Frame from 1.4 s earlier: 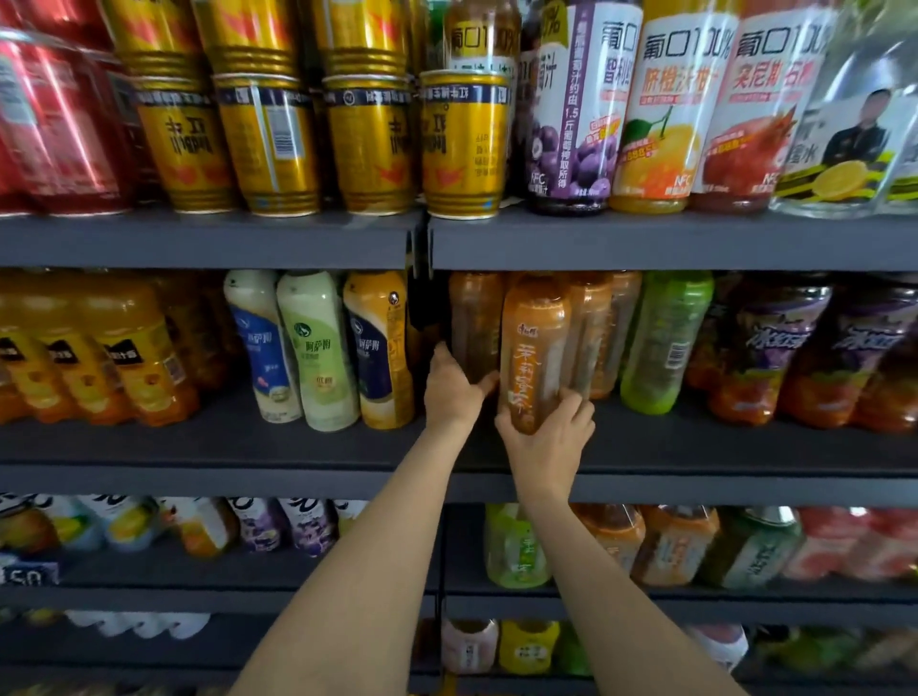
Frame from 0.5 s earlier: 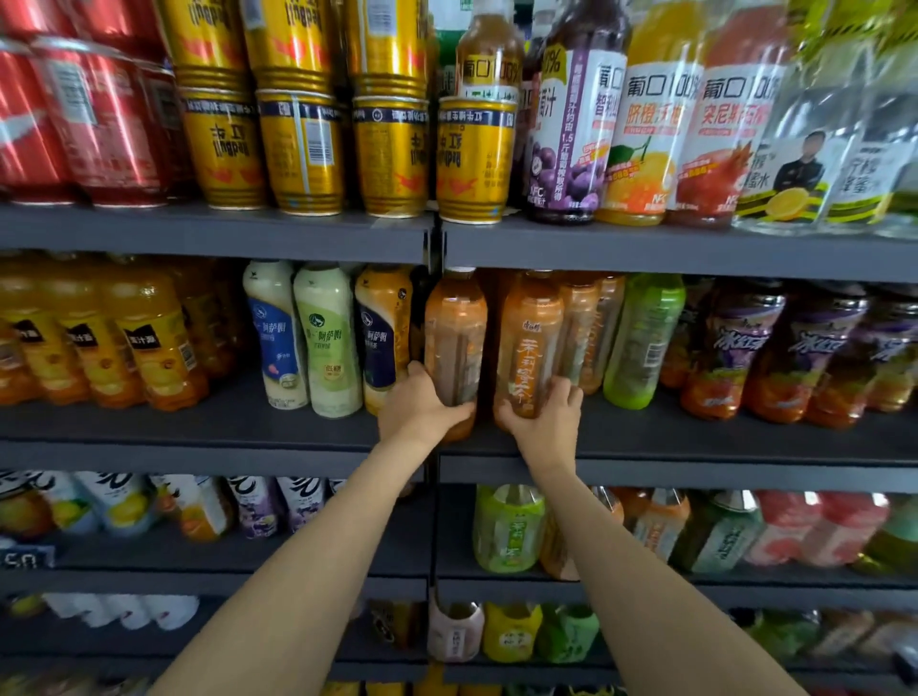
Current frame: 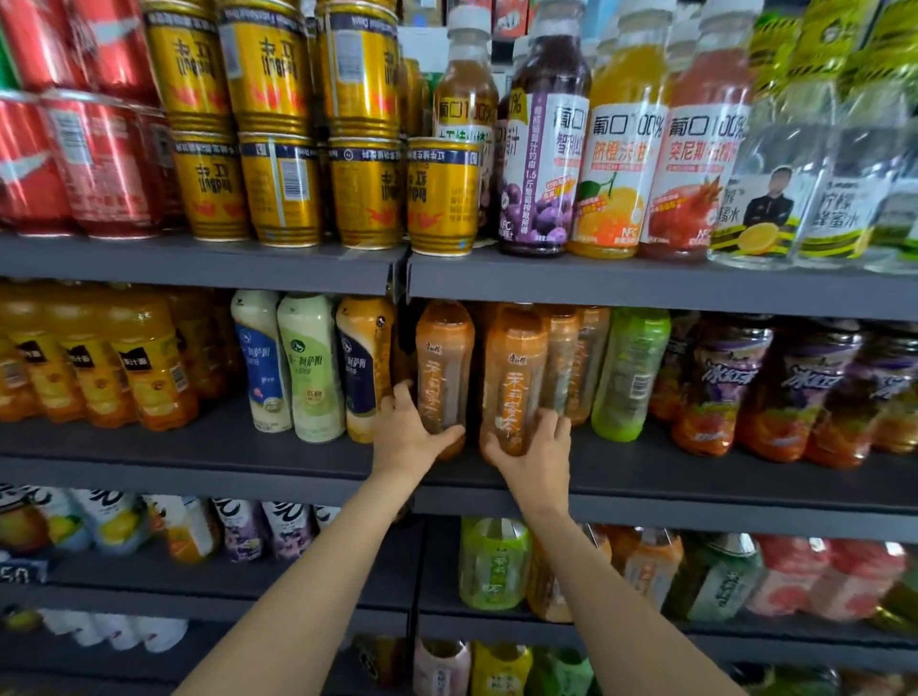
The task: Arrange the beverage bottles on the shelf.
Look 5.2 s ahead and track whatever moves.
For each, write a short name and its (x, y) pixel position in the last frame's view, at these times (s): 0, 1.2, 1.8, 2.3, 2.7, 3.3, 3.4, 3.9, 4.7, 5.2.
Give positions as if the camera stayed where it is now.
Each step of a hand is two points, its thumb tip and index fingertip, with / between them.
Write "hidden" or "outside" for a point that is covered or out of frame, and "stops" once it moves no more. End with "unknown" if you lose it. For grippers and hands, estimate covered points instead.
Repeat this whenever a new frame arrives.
orange jasmine tea bottle: (514, 377) (471, 371) (454, 363) (458, 361) (467, 334) (467, 334) (467, 334) (467, 334) (467, 334) (459, 359)
orange jasmine tea bottle: (443, 373) (445, 341) hidden hidden hidden hidden hidden hidden hidden hidden
orange jasmine tea bottle: (559, 359) (559, 359) (545, 371) (544, 374) (451, 384) (439, 385) (440, 383) (441, 386) (510, 376) (516, 374)
left hand: (462, 423)/(409, 382) (439, 388)/(436, 373) (454, 394)/(429, 362) (460, 412)/(427, 389) (477, 420)/(438, 390) (469, 419)/(428, 391) (469, 418)/(429, 390) (464, 421)/(428, 388) (523, 412)/(476, 376) (481, 413)/(426, 382)
right hand: (488, 432)/(532, 415) (460, 431)/(501, 411) (516, 405)/(572, 382) (513, 420)/(558, 408) (465, 445)/(473, 410) (488, 399)/(543, 372) (492, 404)/(546, 370) (495, 393)/(531, 380) (498, 440)/(516, 404) (497, 421)/(529, 393)

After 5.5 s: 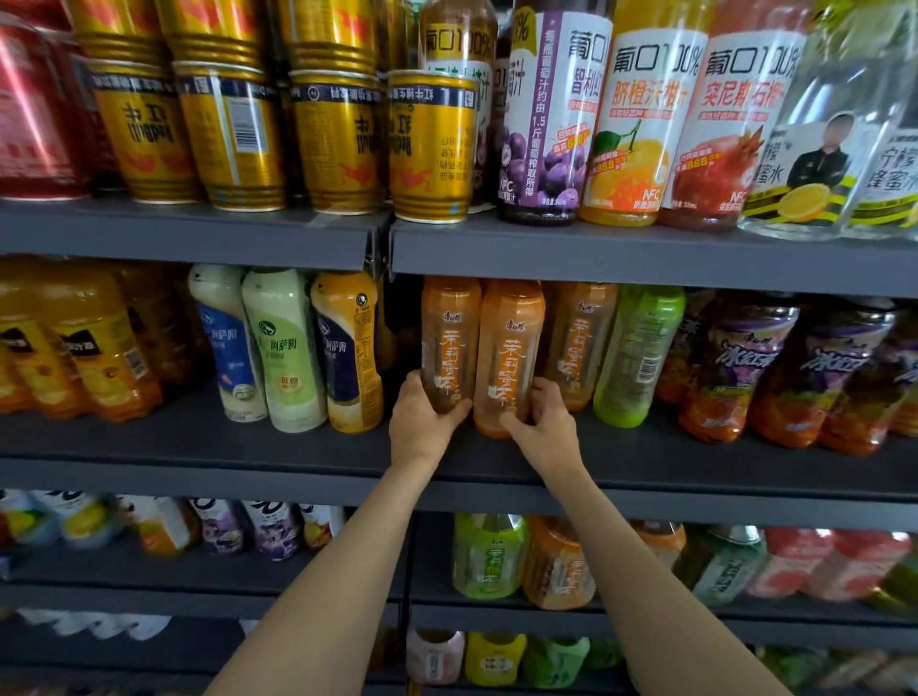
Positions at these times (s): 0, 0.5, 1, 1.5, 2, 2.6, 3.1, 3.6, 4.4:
orange jasmine tea bottle: (450, 346) (442, 353) (411, 367) (352, 391) (311, 386) (397, 365) (405, 411) (434, 379) (440, 342)
orange jasmine tea bottle: hidden hidden hidden (459, 305) (446, 329) (443, 325) (443, 325) hidden hidden
left hand: (470, 398)/(433, 374) (469, 409)/(431, 383) (454, 412)/(411, 379) (398, 461)/(368, 406) (370, 445)/(338, 397) (445, 406)/(409, 376) (451, 455)/(419, 436) (464, 420)/(428, 388) (470, 393)/(426, 363)
right hand: (498, 409)/(528, 376) (479, 416)/(519, 387) (462, 427)/(479, 405) (431, 371)/(445, 350) (422, 364)/(468, 351) (479, 404)/(539, 361) (481, 417)/(527, 382) stops

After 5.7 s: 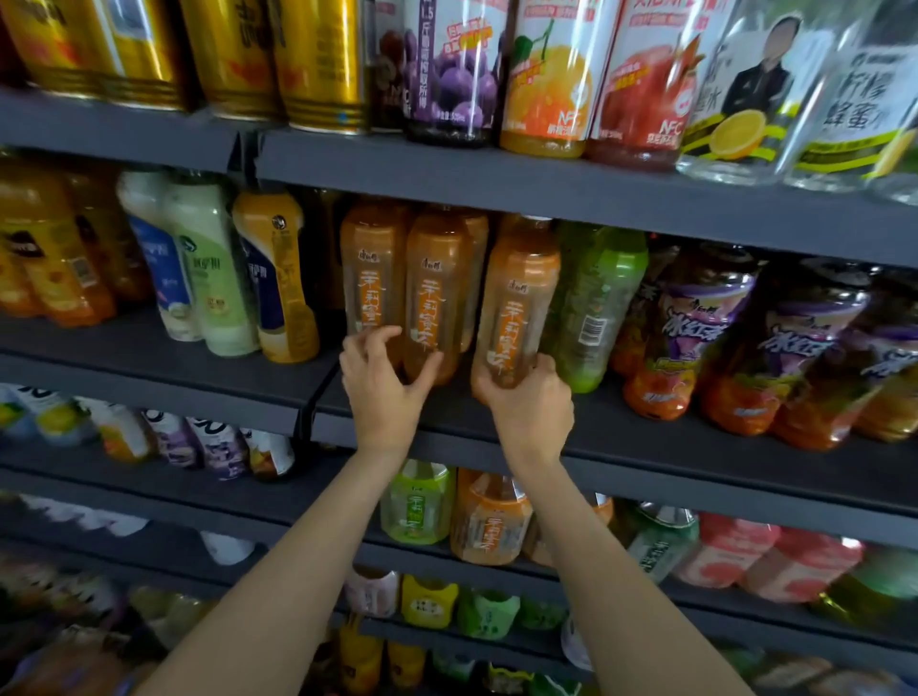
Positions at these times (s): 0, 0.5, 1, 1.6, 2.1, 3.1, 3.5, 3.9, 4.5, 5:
orange jasmine tea bottle: (515, 310) (374, 315) (370, 315) (371, 315) (369, 317) (470, 320) (494, 308) (493, 306) (521, 297) (521, 297)
orange jasmine tea bottle: hidden (507, 274) (514, 270) (511, 272) (502, 293) (538, 272) stops
green tea bottle: (598, 309) (598, 309) (598, 309) (598, 309) (598, 309) (598, 309) (598, 309) (598, 309) (595, 314) (564, 327)
left hand: (444, 350)/(401, 332) (408, 351)/(376, 322) (407, 356)/(377, 325) (409, 354)/(376, 323) (411, 354)/(377, 327) (506, 361)/(464, 328) (424, 380)/(389, 356) (431, 374)/(394, 355) (417, 368)/(401, 354) (536, 364)/(493, 345)
right hand: (478, 357)/(522, 369) (491, 316)/(523, 301) (494, 303)/(527, 305) (486, 308)/(529, 306) (477, 343)/(522, 339) (455, 417)/(474, 362) (461, 374)/(509, 356) (468, 371)/(517, 348) (548, 369)/(607, 352) (550, 377)/(583, 348)

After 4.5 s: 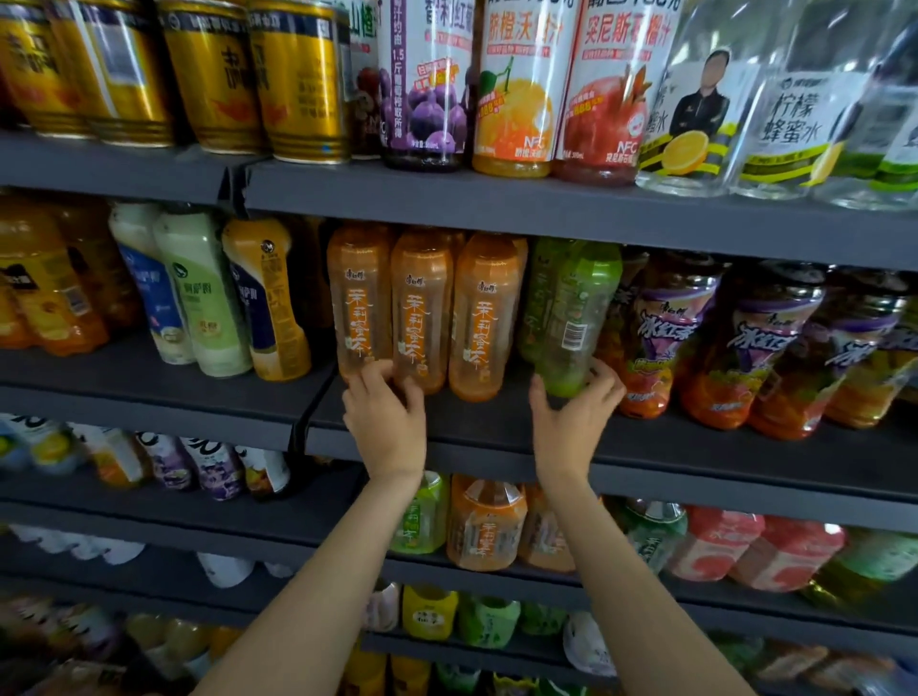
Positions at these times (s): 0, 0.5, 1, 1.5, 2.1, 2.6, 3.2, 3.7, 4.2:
green tea bottle: (577, 319) (558, 333) (477, 339) (478, 337) (539, 327) (556, 325) (556, 328) (547, 323) (558, 308)
green tea bottle: (541, 297) (549, 300) (557, 302) (550, 305) (576, 293) stops
left hand: (406, 377)/(390, 365) (519, 369)/(478, 353) (508, 374)/(450, 342) (507, 374)/(445, 338) (565, 365)/(495, 349) (492, 388)/(456, 362) (487, 381)/(448, 359) (479, 384)/(449, 366) (500, 396)/(488, 380)
right hand: (532, 374)/(588, 355) (535, 381)/(566, 352) (532, 360)/(564, 328) (533, 345)/(556, 327) (515, 436)/(534, 380) (518, 386)/(570, 365) (525, 386)/(574, 355) (523, 378)/(549, 359) (628, 393)/(667, 375)

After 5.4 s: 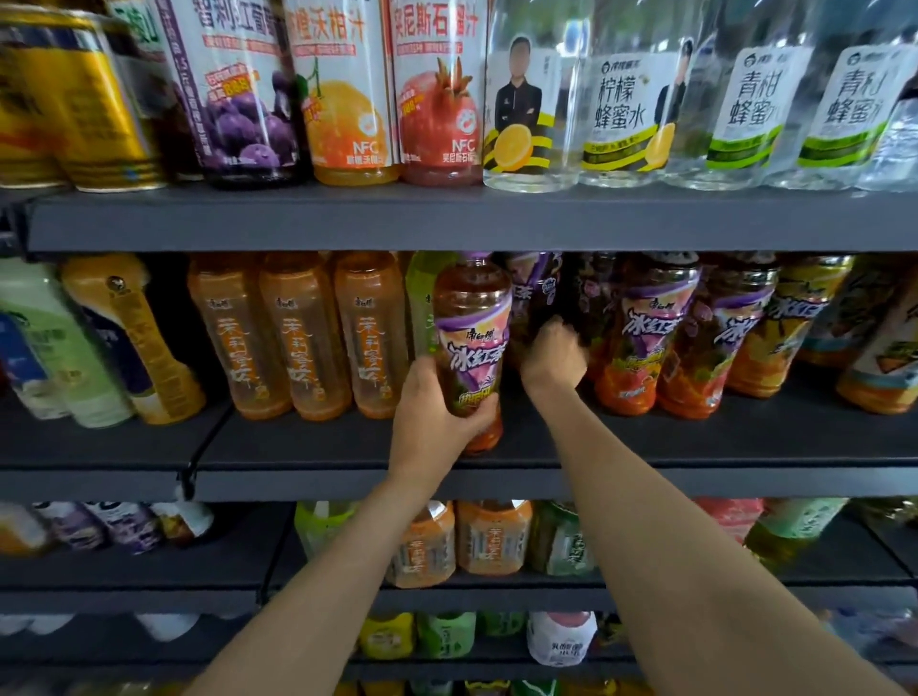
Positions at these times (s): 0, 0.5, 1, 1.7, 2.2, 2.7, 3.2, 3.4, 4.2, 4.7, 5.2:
purple-label iced tea bottle: (470, 352) (474, 351) (474, 350) (481, 348) (529, 327) (542, 327) (572, 332) (616, 336) (614, 314) stops
purple-label iced tea bottle: (644, 334) (644, 334) (644, 334) (644, 334) (649, 328) (626, 328) (613, 333) (618, 340) (592, 358) (593, 357) (628, 341)
purple-label iced tea bottle: (591, 304) (591, 304) (591, 304) (591, 304) (591, 304) (591, 304) (599, 303) (602, 303) (613, 301) (611, 298) hidden
left hand: (493, 393)/(450, 355) (496, 394)/(454, 358) (498, 393)/(456, 360) (505, 391)/(466, 361) (549, 363)/(506, 339) (552, 394)/(506, 337) (553, 391)/(506, 337) (568, 383)/(513, 345) (591, 403)/(551, 363) (591, 401)/(553, 366) (622, 384)/(580, 356)
right hand: (539, 346)/(553, 327) (532, 343)/(552, 321) (514, 353)/(558, 332) (514, 348)/(554, 336) (608, 382)/(678, 360) (588, 388)/(648, 361) (574, 395)/(618, 367) (578, 411)/(616, 377) (582, 360)/(603, 329) (579, 347)/(615, 335) (585, 431)/(597, 380)

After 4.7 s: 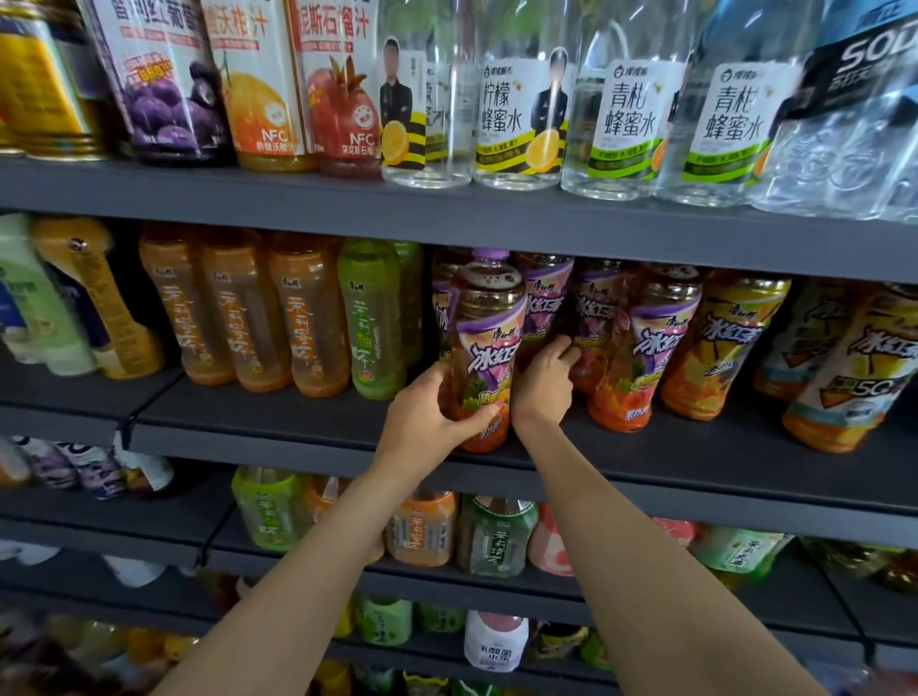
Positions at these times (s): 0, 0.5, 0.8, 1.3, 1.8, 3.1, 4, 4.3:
purple-label iced tea bottle: (446, 301) (446, 301) (453, 328) (460, 326) stops
purple-label iced tea bottle: (485, 354) (530, 343) (531, 340) (529, 333) (568, 317) stops
purple-label iced tea bottle: (645, 347) (645, 347) (645, 347) (645, 347) (645, 348) (592, 352) (531, 362) (532, 359)
left hand: (496, 400)/(470, 363) (535, 388)/(505, 358) (474, 389)/(434, 356) (480, 389)/(439, 362) (474, 384)/(439, 357) (626, 398)/(569, 361) (563, 394)/(510, 363) (562, 395)/(509, 366)
right hand: (513, 351)/(554, 343) (500, 431)/(524, 383) (501, 396)/(551, 370) (502, 385)/(546, 367) (612, 386)/(668, 367) (582, 439)/(583, 395) (575, 349)/(605, 333) (630, 338)/(650, 325)

